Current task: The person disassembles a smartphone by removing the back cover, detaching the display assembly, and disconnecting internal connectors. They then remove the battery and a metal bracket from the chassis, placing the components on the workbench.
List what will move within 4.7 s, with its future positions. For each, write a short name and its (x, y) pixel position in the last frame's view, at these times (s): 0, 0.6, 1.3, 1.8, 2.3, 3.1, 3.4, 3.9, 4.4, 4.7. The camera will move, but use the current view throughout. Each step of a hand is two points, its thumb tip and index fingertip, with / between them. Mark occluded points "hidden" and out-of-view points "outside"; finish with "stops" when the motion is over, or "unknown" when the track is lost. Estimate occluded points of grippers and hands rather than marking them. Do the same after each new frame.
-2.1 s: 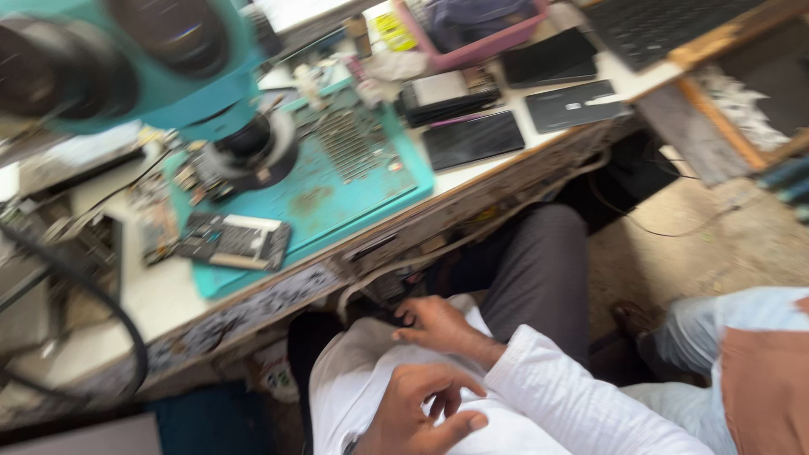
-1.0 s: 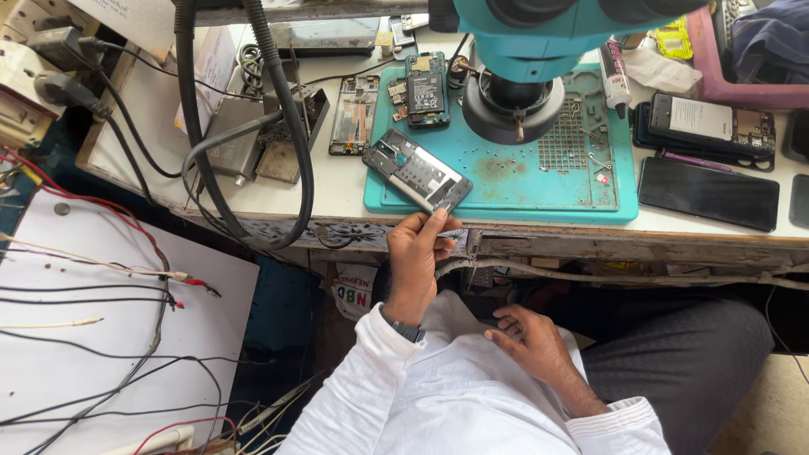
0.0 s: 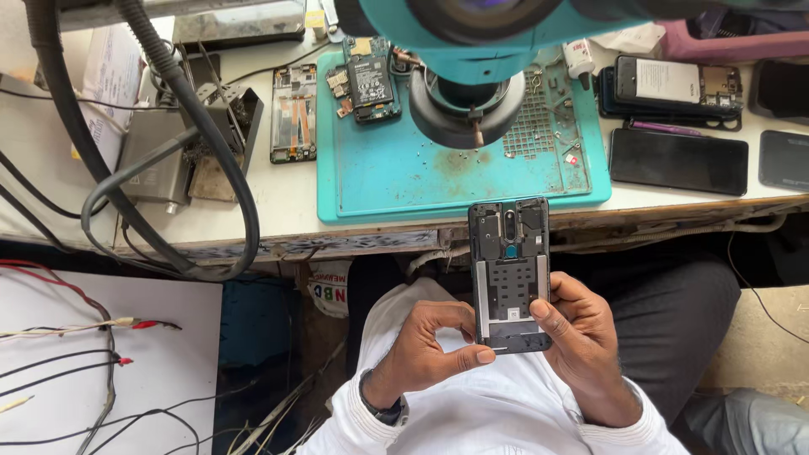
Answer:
smartphone with cracked screen and no back cover: (511, 276) (472, 265) (463, 240) (449, 237) (443, 223) (404, 217) (408, 218) (421, 221) (408, 194) (416, 173)
small black phone bracket: hidden hidden hidden (466, 183) (469, 175) (514, 132) (513, 141) stops
left hand: (493, 361)/(489, 346) (413, 237)/(495, 233) (420, 207)/(504, 210) (418, 215)/(480, 216) (419, 202)/(472, 203) (358, 193)/(440, 177) (359, 195)/(427, 174) (374, 194)/(458, 179) (372, 162)/(425, 156) (448, 185)/(406, 161)
right hand: (544, 305)/(524, 293) (499, 286)/(484, 272) (525, 252)/(535, 238) (463, 197)/(466, 170) (466, 185)/(467, 160) (520, 128)/(516, 113) (455, 241)/(463, 219) (473, 237)/(481, 215) (435, 278)/(446, 231) (471, 230)/(462, 201)

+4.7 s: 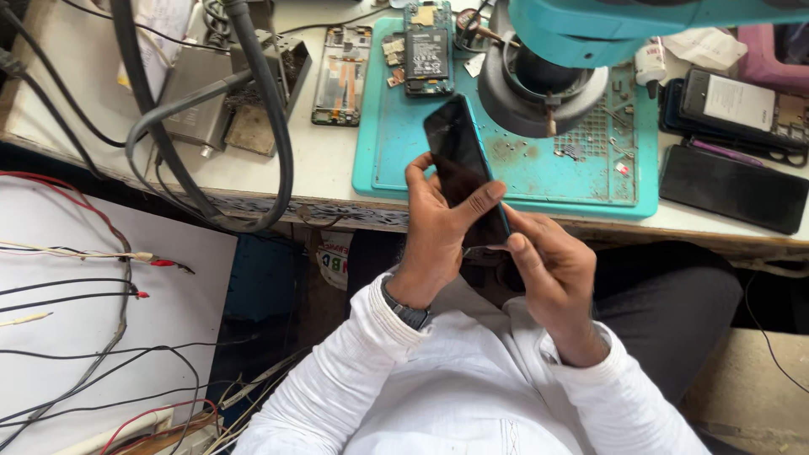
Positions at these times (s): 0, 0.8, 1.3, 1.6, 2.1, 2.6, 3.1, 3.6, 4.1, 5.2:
smartphone with cracked screen and no back cover: (466, 171) (461, 159) (457, 156) (450, 158) (473, 178) (476, 182) (483, 176) (571, 164) (562, 176) (496, 189)
teal stereo microscope: (562, 33) (562, 33) (562, 33) (562, 33) (562, 33) (562, 33) (562, 33) (562, 33) (562, 33) (456, 13)
left hand: (494, 188)/(448, 154) (503, 172)/(432, 136) (500, 170)/(432, 137) (493, 170)/(423, 138) (523, 189)/(448, 134) (518, 199)/(456, 144) (525, 195)/(465, 136) (608, 192)/(549, 107) (595, 201)/(553, 131) (524, 218)/(486, 159)
right hand: (509, 236)/(504, 205) (517, 222)/(504, 203) (515, 220)/(501, 206) (507, 219)/(494, 205) (517, 236)/(502, 215) (514, 238)/(499, 223) (521, 244)/(502, 216) (577, 239)/(569, 210) (569, 234)/(560, 217) (506, 73)/(528, 6)

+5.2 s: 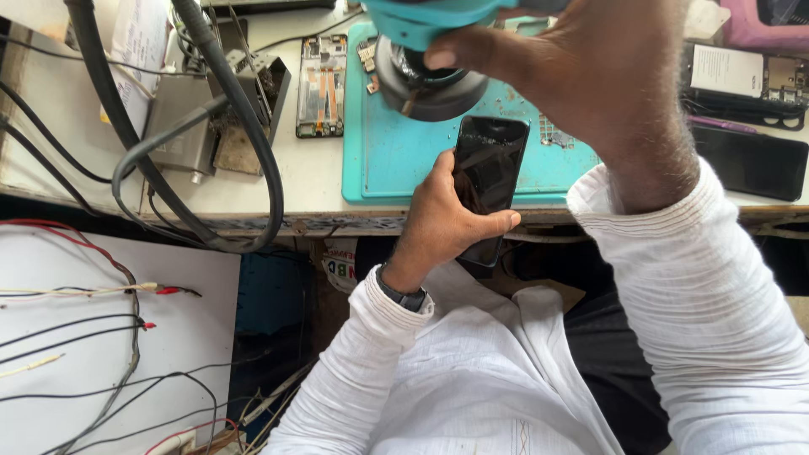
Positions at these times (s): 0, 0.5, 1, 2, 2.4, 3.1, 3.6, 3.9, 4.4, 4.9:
smartphone with cracked screen and no back cover: (487, 190) (478, 189) (467, 145) (471, 129) (474, 131) (483, 141) (489, 142) (492, 144) stops
teal stereo microscope: (423, 23) (393, 5) (399, 1) stops
left hand: (517, 218)/(475, 159) (513, 214)/(480, 159) (501, 154)/(460, 104) (512, 156)/(458, 99) (511, 157)/(470, 98) (515, 157)/(480, 90) (529, 175)/(479, 87) (525, 174)/(468, 87) (528, 175)/(467, 85) (532, 177)/(487, 110)
right hand: (481, 79)/(497, 9) (432, 70)/(464, 4) (511, 212)/(497, 191) (508, 200)/(494, 183) (505, 198)/(492, 178) (508, 171)/(501, 160) (523, 132)/(517, 97) (530, 107)/(518, 59) (538, 95)/(519, 67) (557, 85)/(536, 72)

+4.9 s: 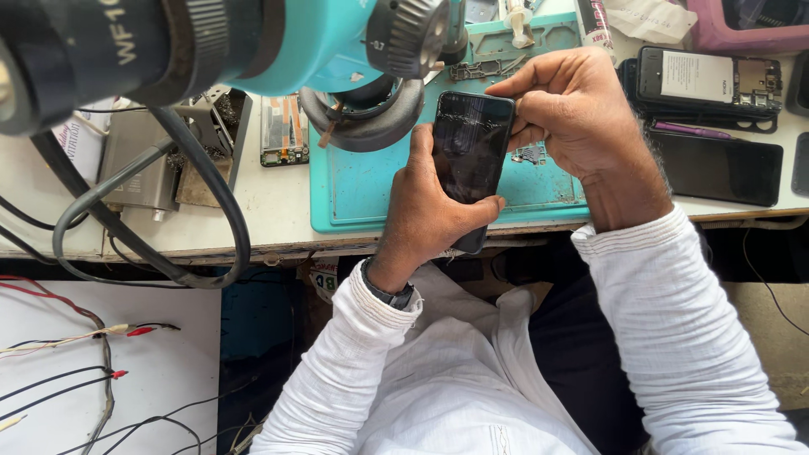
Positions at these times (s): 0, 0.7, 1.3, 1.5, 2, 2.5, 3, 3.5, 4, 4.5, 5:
smartphone with cracked screen and no back cover: (465, 171) (452, 159) (451, 164) (452, 169) (457, 160) (468, 184) (453, 190) (444, 194) (455, 210) (469, 267) (401, 252)
left hand: (502, 199)/(452, 133) (494, 195)/(446, 137) (476, 208)/(447, 145) (469, 207)/(451, 143) (482, 201)/(460, 141) (470, 146)/(488, 176) (464, 148)/(469, 192) (464, 154)/(467, 197) (466, 170)/(487, 208) (455, 232)/(484, 219) (402, 255)/(403, 204)
right hand: (520, 104)/(497, 93) (529, 138)/(471, 105) (511, 127)/(485, 120) (515, 131)/(488, 125) (521, 109)/(491, 88) (491, 159)/(528, 128) (489, 160)/(511, 135) (487, 164)/(496, 151) (509, 178)/(525, 133) (511, 240)/(519, 200) (479, 296)/(478, 290)

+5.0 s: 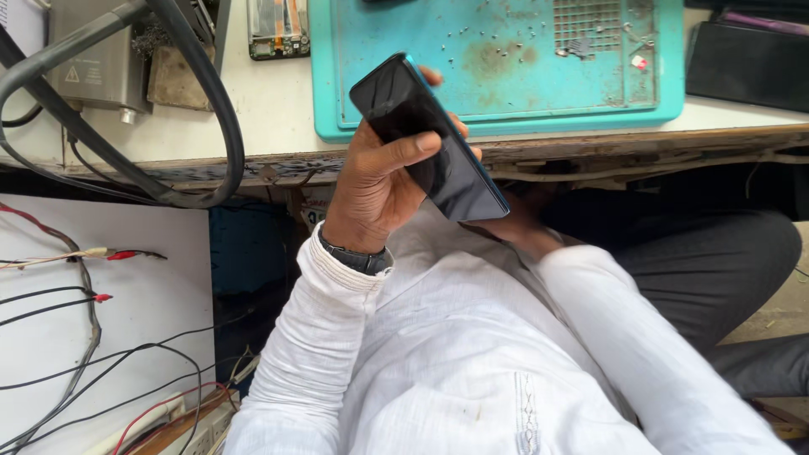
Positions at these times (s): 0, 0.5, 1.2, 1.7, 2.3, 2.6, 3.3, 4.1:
smartphone with cracked screen and no back cover: (430, 139) (439, 143) (480, 170) (478, 163) (483, 181) (490, 184) (486, 183) (472, 161)
thin white cable with metal tip: hidden (549, 228) (552, 160) (523, 147) (535, 150) (520, 129) (523, 144) (522, 132)
left hand: (433, 140)/(434, 80) (429, 108)/(438, 70) (483, 136)/(495, 110) (470, 115)/(496, 96) (471, 136)/(502, 102) (482, 141)/(506, 110) (486, 156)/(506, 135) (492, 156)/(503, 119)
right hand: (484, 219)/(482, 213) (594, 269)/(587, 233) (588, 166)/(589, 150) (536, 147)/(536, 130) (558, 134)/(567, 119) (537, 129)/(548, 121) (538, 143)/(555, 123) (529, 131)/(541, 128)

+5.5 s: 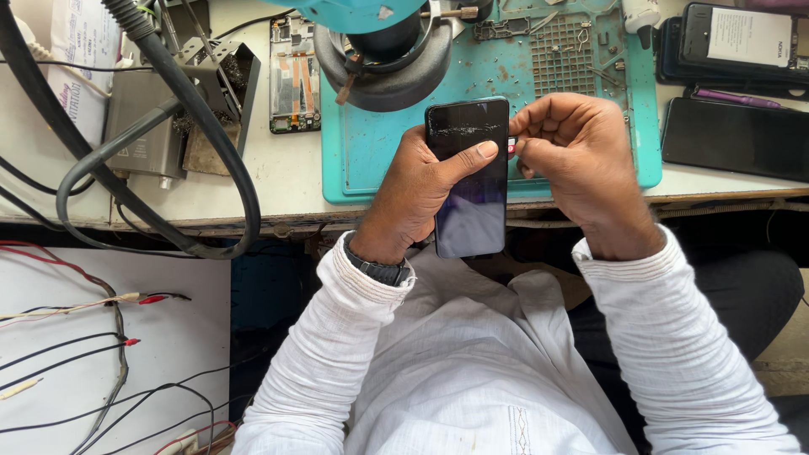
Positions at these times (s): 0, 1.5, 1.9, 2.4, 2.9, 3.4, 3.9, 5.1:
smartphone with cracked screen and no back cover: (469, 177) (434, 251) (461, 348) (462, 235) (470, 186) (466, 183) (471, 174) (481, 145)
SIM tray with red cards: (512, 147) (508, 67) (464, 76) (472, 70) (472, 70) (472, 70) (472, 70) hidden
left hand: (490, 149)/(496, 132) (438, 224)/(445, 206) (468, 328)/(466, 298) (458, 187)/(479, 191) (476, 134)/(497, 140) (486, 132)/(509, 138) (496, 146)/(507, 134) (504, 125)/(497, 84)
right hand: (515, 144)/(509, 129) (519, 59)/(511, 52) (468, 66)/(469, 59) (519, 143)/(523, 101) (506, 145)/(530, 112) (506, 156)/(518, 121) (469, 213)/(471, 211) (514, 212)/(525, 174)

